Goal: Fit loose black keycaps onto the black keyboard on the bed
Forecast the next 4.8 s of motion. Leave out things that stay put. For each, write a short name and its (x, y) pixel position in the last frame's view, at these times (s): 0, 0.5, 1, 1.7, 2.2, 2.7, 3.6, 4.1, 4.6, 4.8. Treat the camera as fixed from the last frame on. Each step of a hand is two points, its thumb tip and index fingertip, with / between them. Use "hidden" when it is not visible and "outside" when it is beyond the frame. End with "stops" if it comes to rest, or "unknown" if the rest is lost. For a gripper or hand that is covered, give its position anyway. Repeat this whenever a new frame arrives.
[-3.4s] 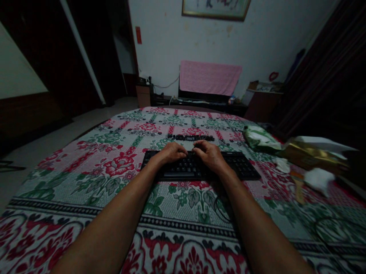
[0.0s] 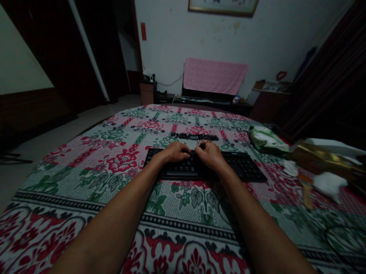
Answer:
small thin metal prying tool: (197, 149) (193, 149) (196, 145) (192, 148) (205, 142) (202, 148) (204, 143) stops
black keycap: hidden hidden hidden hidden hidden (198, 152) (176, 139) (174, 136) stops
left hand: (187, 156)/(191, 154) (188, 156)/(191, 155) (187, 156)/(191, 154) (187, 156)/(191, 156) (187, 157)/(191, 154) (195, 156)/(197, 151) (175, 144)/(177, 143) (172, 140)/(171, 140) stops
right hand: (198, 147)/(196, 148) (194, 151)/(193, 148) (197, 146)/(195, 148) (192, 149)/(193, 147) (205, 141)/(204, 142) (204, 143)/(202, 145) (202, 144)/(201, 145) stops

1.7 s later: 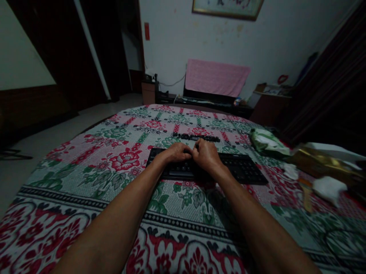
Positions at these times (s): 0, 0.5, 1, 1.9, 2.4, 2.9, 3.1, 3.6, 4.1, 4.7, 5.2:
small thin metal prying tool: (194, 148) (208, 143) (205, 149) (207, 144) (206, 145) (205, 145) (206, 145) (205, 146) (206, 146) (206, 146) (199, 148)
black keycap: hidden hidden (200, 153) (179, 139) (176, 136) (175, 138) (175, 139) (180, 136) (179, 136) (176, 135) (176, 135)
left hand: (189, 157)/(193, 157) (190, 158)/(193, 154) (198, 157)/(199, 152) (178, 144)/(179, 143) (175, 141)/(173, 141) (175, 143)/(174, 142) (174, 142)/(174, 142) (178, 139)/(178, 137) (177, 138)/(178, 136) (181, 150)/(182, 151) (181, 152)/(183, 153)
right hand: (195, 149)/(196, 148) (208, 142)/(207, 144) (207, 144)/(205, 146) (205, 145)/(203, 146) (204, 145)/(203, 147) (203, 146)/(202, 147) (203, 146)/(202, 147) (203, 146)/(202, 147) (203, 146)/(202, 147) (203, 146)/(202, 146) (196, 149)/(195, 150)

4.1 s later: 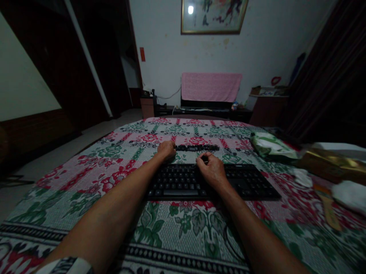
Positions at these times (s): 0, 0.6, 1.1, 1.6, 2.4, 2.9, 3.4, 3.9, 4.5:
small thin metal prying tool: (202, 158) (203, 158) (195, 160) (191, 162) (188, 159) (189, 159) (189, 160) (194, 159) (196, 161)
left hand: (173, 151)/(175, 148) (177, 163)/(179, 164) (177, 166)/(180, 166) (177, 166)/(180, 166) (177, 166)/(180, 166) (179, 166)/(180, 166) (184, 195)/(187, 168) (193, 195)/(194, 165) (193, 196)/(194, 165)
right hand: (199, 158)/(198, 158) (199, 158)/(198, 158) (191, 162)/(191, 163) (188, 164)/(187, 164) (188, 161)/(186, 162) (189, 161)/(188, 162) (189, 160)/(189, 161) (194, 159)/(193, 159) (195, 159)/(195, 161)

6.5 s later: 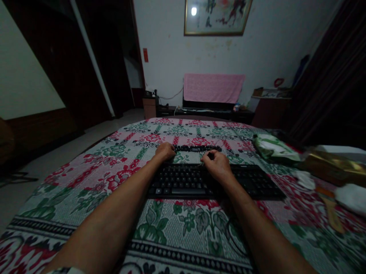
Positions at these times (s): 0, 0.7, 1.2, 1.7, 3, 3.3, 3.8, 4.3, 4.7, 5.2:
small thin metal prying tool: (206, 157) (205, 156) (204, 157) (204, 156) (203, 158) (204, 158) (204, 158) (202, 159) (199, 156) (194, 160)
left hand: (174, 154)/(174, 151) (174, 153)/(172, 152) (173, 152)/(173, 149) (178, 153)/(174, 149) (172, 150)/(172, 151) (173, 151)/(172, 151) (172, 151)/(172, 151) (175, 164)/(175, 164) stops
right hand: (205, 155)/(203, 158) (203, 157)/(202, 159) (202, 158)/(201, 159) (202, 158)/(201, 158) (201, 159)/(200, 160) (201, 158)/(200, 160) (201, 159)/(200, 160) (199, 160)/(198, 161) (196, 158)/(196, 158) (191, 162)/(190, 162)

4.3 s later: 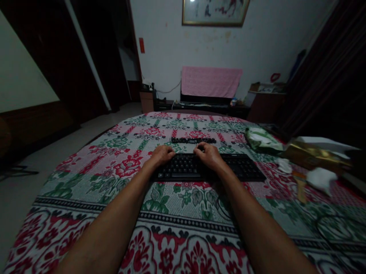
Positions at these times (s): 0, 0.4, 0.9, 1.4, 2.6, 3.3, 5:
small thin metal prying tool: (198, 148) (196, 146) (192, 149) (189, 149) (190, 148) (193, 149) (194, 145)
right hand: (196, 149)/(195, 150) (193, 147)/(193, 147) (189, 151)/(188, 151) (186, 152)/(185, 152) (191, 148)/(191, 148) (192, 148)/(191, 150) (192, 142)/(192, 143)

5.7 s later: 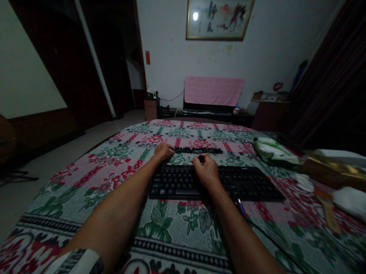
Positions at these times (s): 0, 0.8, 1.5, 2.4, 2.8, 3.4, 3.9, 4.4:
small thin metal prying tool: (197, 158) (197, 158) (198, 157) (189, 162) (186, 163) (196, 165) (190, 163) (189, 162)
left hand: (173, 152)/(173, 149) (173, 152)/(173, 147) (179, 162)/(178, 162) (179, 166)/(180, 166) (179, 167)/(181, 167) (181, 168)/(182, 166) (186, 170)/(189, 169) (187, 169)/(187, 172)
right hand: (196, 158)/(195, 158) (195, 158)/(194, 160) (196, 158)/(194, 159) (189, 164)/(188, 163) (187, 165)/(186, 163) (198, 159)/(197, 161) (192, 158)/(191, 159) (190, 160)/(189, 160)

